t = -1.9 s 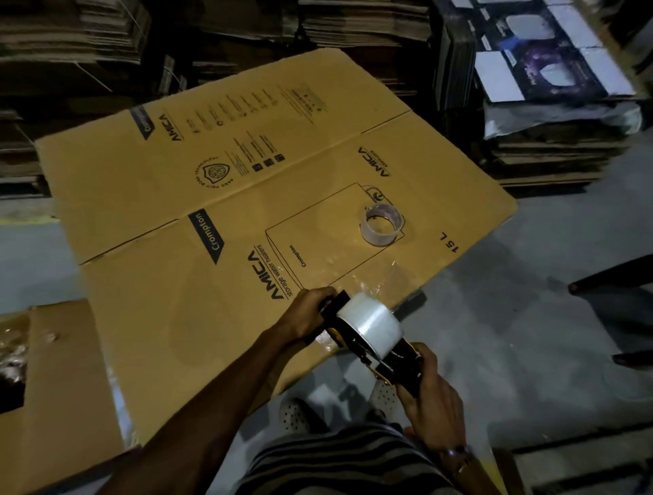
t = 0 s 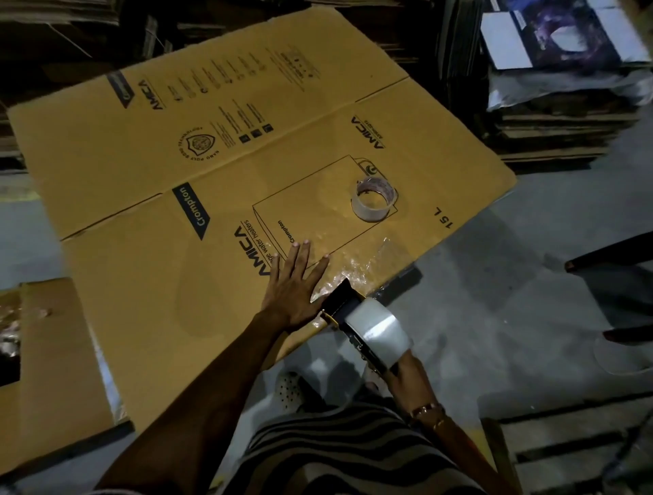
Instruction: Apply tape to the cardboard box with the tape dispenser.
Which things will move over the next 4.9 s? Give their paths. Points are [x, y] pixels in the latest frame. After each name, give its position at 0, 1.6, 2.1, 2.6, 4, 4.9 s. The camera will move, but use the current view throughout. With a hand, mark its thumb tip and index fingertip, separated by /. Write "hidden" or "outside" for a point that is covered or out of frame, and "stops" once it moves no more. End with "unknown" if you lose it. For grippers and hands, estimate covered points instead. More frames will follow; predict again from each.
yellow and black tape dispenser with tape roll: [367, 329] hidden hidden [419, 374] [436, 275] [438, 249]
left hand: [332, 291]/[324, 253] [349, 298]/[328, 251] unknown

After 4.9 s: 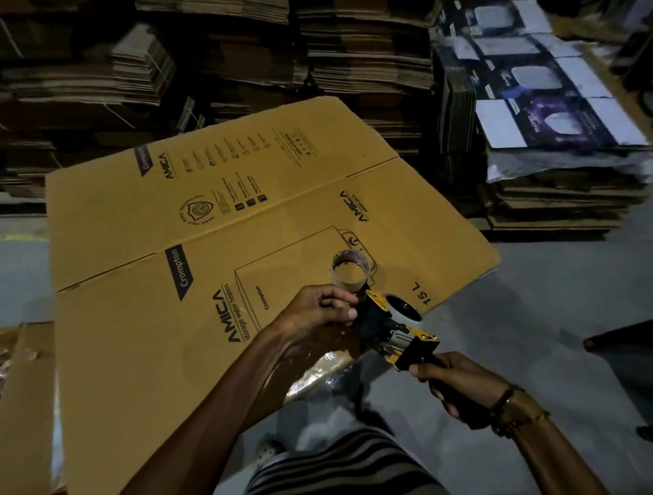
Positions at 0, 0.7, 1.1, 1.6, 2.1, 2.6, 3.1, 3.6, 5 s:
yellow and black tape dispenser with tape roll: [396, 332] [425, 311] [412, 316] [426, 324] [435, 332] [428, 327] [441, 338] [456, 351] [464, 342]
left hand: [354, 318]/[356, 303] [363, 321]/[371, 319] [374, 307]/[371, 303] [371, 314]/[376, 314] [397, 349]/[391, 311] [379, 351]/[380, 308] [371, 348]/[382, 305] [380, 351]/[397, 307] [435, 298]/[424, 323]
right hand: [412, 371]/[416, 380] [431, 365]/[446, 343] [445, 356]/[453, 340] [445, 358]/[448, 332] [430, 362]/[437, 350] [448, 360]/[440, 343] [462, 371]/[457, 349] [483, 391]/[477, 370] [493, 390]/[507, 402]

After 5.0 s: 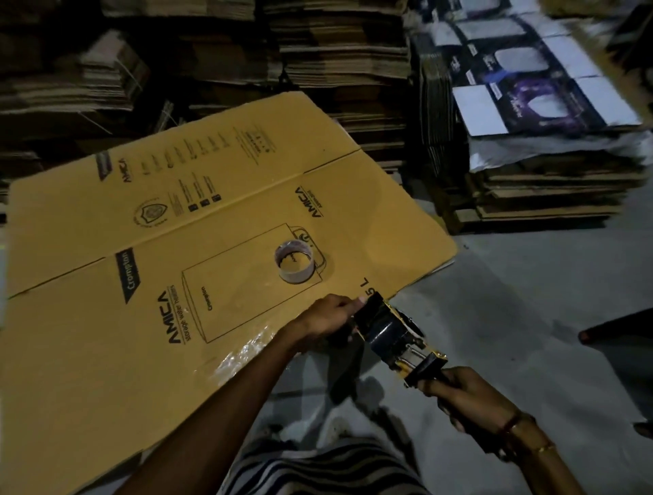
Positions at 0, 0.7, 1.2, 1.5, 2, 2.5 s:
yellow and black tape dispenser with tape roll: [396, 340] [263, 241] [233, 211] stops
left hand: [366, 295]/[360, 321] [229, 223]/[231, 243] [201, 206]/[210, 227] [210, 209]/[216, 228] [218, 218]/[216, 236] [199, 203]/[183, 212]
right hand: [423, 390]/[433, 402] [291, 263]/[300, 249] [272, 217]/[269, 205] [273, 213]/[268, 202] [270, 213]/[264, 203] [263, 199]/[259, 179]

